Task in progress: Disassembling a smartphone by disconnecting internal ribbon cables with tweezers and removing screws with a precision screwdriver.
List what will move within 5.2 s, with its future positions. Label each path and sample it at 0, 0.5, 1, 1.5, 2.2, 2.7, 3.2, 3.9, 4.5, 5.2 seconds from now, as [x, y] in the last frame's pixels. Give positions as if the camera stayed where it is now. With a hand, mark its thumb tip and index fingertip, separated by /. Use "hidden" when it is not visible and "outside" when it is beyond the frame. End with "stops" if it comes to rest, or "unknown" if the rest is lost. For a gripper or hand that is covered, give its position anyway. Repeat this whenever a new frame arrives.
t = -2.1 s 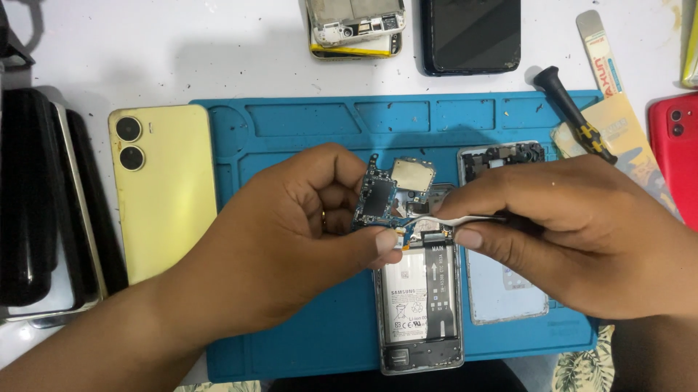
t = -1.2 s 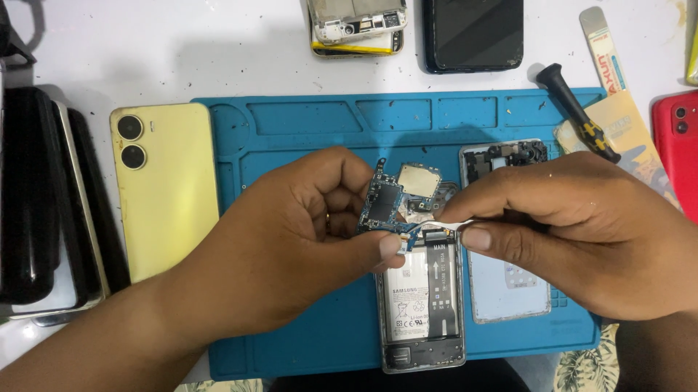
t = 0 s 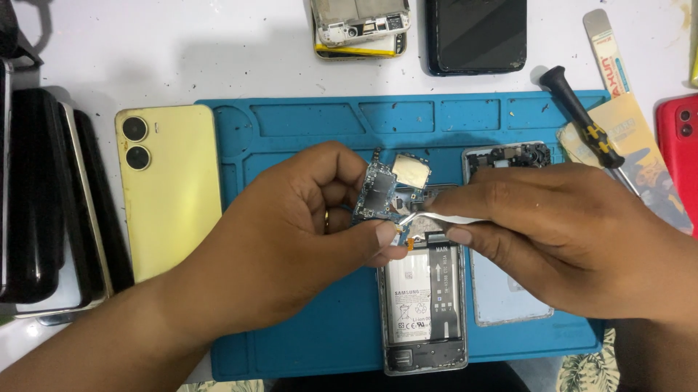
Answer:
blue phone motherboard: [390, 193] [391, 190] [380, 178] [381, 179] [364, 162] [366, 162] [398, 137] [487, 170] [516, 177] [499, 166]
curved metal tweezers: [458, 220] [462, 225] [444, 214] [441, 214] [562, 178] [570, 148] [619, 68] [613, 124] [623, 127] [651, 129]
small silver camera module: [397, 236] [395, 234] [391, 219] [392, 219] [512, 216] stops
left hand: [395, 232]/[378, 212] [395, 227]/[380, 209] [392, 216]/[367, 200] [392, 215]/[360, 206] [370, 188]/[357, 183] [370, 187]/[363, 179] [396, 166]/[390, 154] [475, 201]/[478, 198] [451, 170]/[463, 185] [437, 191]/[463, 148]
right hand: [467, 240]/[430, 204] [468, 245]/[431, 211] [462, 232]/[430, 199] [459, 226]/[429, 199] [580, 178]/[545, 165] [575, 151]/[547, 141] [615, 80]/[600, 47] [542, 155]/[521, 118] [549, 163]/[544, 167] [565, 162]/[537, 130]

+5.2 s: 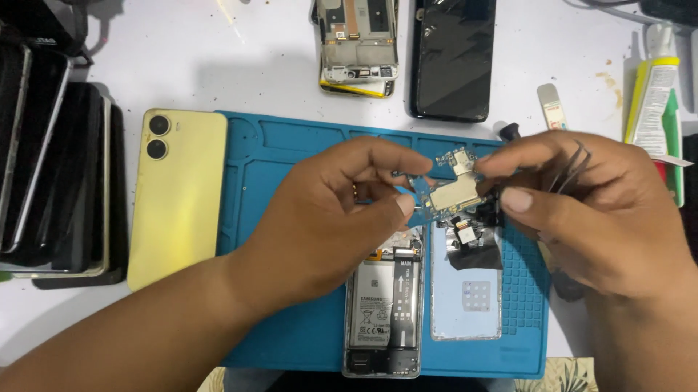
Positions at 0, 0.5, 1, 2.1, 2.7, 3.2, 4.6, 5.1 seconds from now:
blue phone motherboard: [454, 189] [455, 207] [529, 154] [475, 220] [460, 221] [459, 227] [475, 224] [475, 224]
curved metal tweezers: [567, 174] [548, 173] [662, 103] [529, 188] [504, 227] [498, 223] [433, 213] [434, 211]
left hand: [401, 202]/[425, 171] [417, 213]/[439, 194] [406, 192]/[416, 148] [410, 193]/[419, 169] [398, 185]/[408, 164] [381, 202]/[379, 181] [370, 270]/[367, 267] [373, 295]/[360, 231]
right hand: [506, 194]/[488, 166] [480, 195]/[478, 170] [577, 141]/[589, 131] [494, 209]/[483, 198] [480, 247]/[461, 226] [466, 241]/[454, 217] [453, 210]/[435, 202] [450, 204]/[437, 192]

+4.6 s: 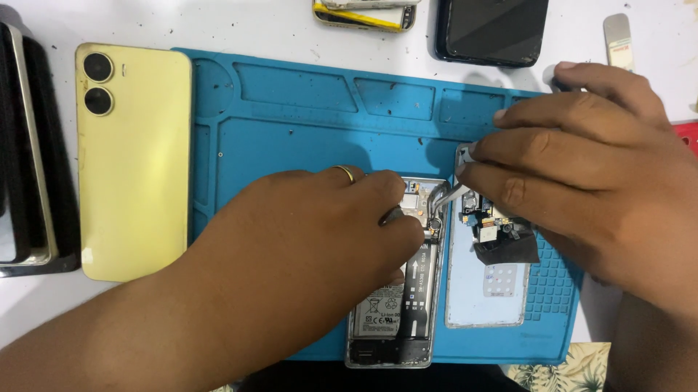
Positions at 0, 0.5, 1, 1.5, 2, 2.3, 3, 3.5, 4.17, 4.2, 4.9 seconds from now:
curved metal tweezers: [460, 188] [466, 186] [491, 235] [481, 264] [579, 197] [640, 167] [692, 149] outside [656, 143] [650, 142] [604, 209]
opened phone chassis with battery: [399, 274] [399, 274] [399, 274] [399, 274] [399, 274] [397, 274] [395, 249] [399, 164] [391, 141] [393, 161] [397, 289]
left hand: [377, 254]/[374, 252] [380, 280]/[365, 209] [364, 278]/[329, 214] [364, 280]/[336, 214] [372, 334]/[416, 168] [372, 339]/[404, 180] [431, 233]/[433, 138] [355, 87]/[376, 37] [311, 56]/[344, 18] [321, 56]/[354, 26] [390, 274]/[370, 289]
right hand: [488, 185]/[464, 174] [486, 179]/[467, 162] [473, 255]/[459, 216] [476, 215]/[452, 223] [555, 188]/[530, 191] [560, 148]/[545, 143] [566, 115]/[562, 108] [557, 128]/[561, 106] [528, 155]/[511, 136] [524, 157]/[503, 142] [491, 200]/[464, 183]

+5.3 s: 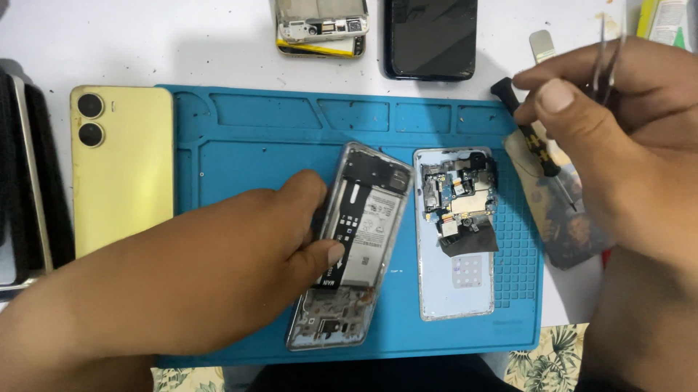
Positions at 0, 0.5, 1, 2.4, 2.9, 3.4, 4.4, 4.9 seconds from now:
curved metal tweezers: [605, 71] [569, 73] [546, 100] stops
opened phone chassis with battery: [350, 247] [345, 256] [370, 267] stops
black and yellow precision screwdriver: [529, 134] [529, 134] [525, 114] [504, 210] [489, 222] [475, 234] [468, 215] [471, 212]
left hand: [333, 248]/[298, 256] [321, 256]/[285, 260] [335, 283]/[285, 278] [332, 265]/[331, 193] [334, 265]/[334, 185] [335, 272]/[334, 183] [339, 268]/[336, 187] [337, 270]/[337, 190]
right hand: [542, 82]/[526, 76] [547, 94]/[562, 43] [538, 89]/[554, 61] [498, 212]/[472, 166] unknown

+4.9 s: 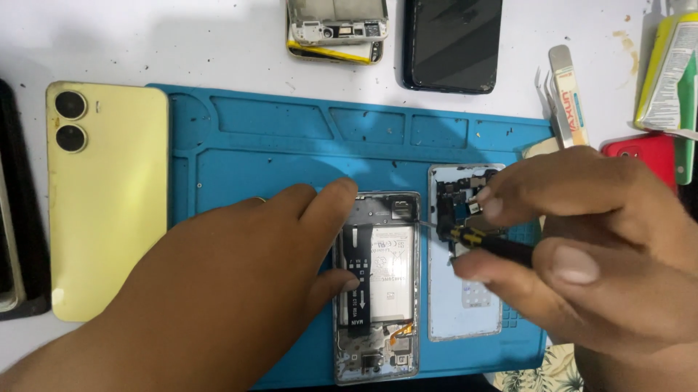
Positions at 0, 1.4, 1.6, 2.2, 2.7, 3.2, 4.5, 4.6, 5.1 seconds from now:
black and yellow precision screwdriver: [499, 246] [525, 232] [513, 241] [501, 243] [534, 245] [506, 236] outside outside outside
left hand: [339, 289]/[341, 203] [340, 285]/[339, 206] [340, 285]/[341, 200] [347, 286]/[345, 202] [349, 285]/[331, 215] [348, 289]/[328, 213] [407, 219]/[407, 219] [410, 221]/[414, 215] [465, 200]/[481, 194]
right hand: [469, 272]/[554, 253] [479, 275]/[552, 267] [489, 255]/[591, 279] [483, 275]/[547, 260] [512, 259]/[583, 206] [495, 284]/[538, 188] outside outside outside

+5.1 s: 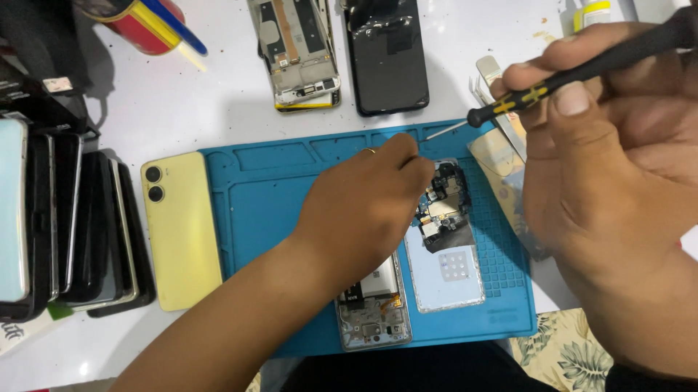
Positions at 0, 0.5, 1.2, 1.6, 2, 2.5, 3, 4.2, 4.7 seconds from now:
black and yellow precision screwdriver: [562, 82] [527, 108] [424, 174] [411, 201] [414, 199] [400, 202] [405, 194] [419, 184] [402, 196]
left hand: [408, 186]/[422, 181] [374, 184]/[386, 164] [319, 212]/[320, 204] [321, 210]/[320, 204] [318, 211]/[318, 207] [313, 217]/[319, 209] [309, 219]/[316, 212] [310, 216]/[317, 209] [319, 214]/[323, 208]
right hand: [568, 84]/[575, 50] [536, 104]/[533, 80] [431, 198]/[435, 125] [428, 256]/[411, 198] [423, 230]/[401, 175] [399, 235]/[410, 199] [412, 220]/[414, 179] [437, 207]/[425, 136] [408, 219]/[416, 191]

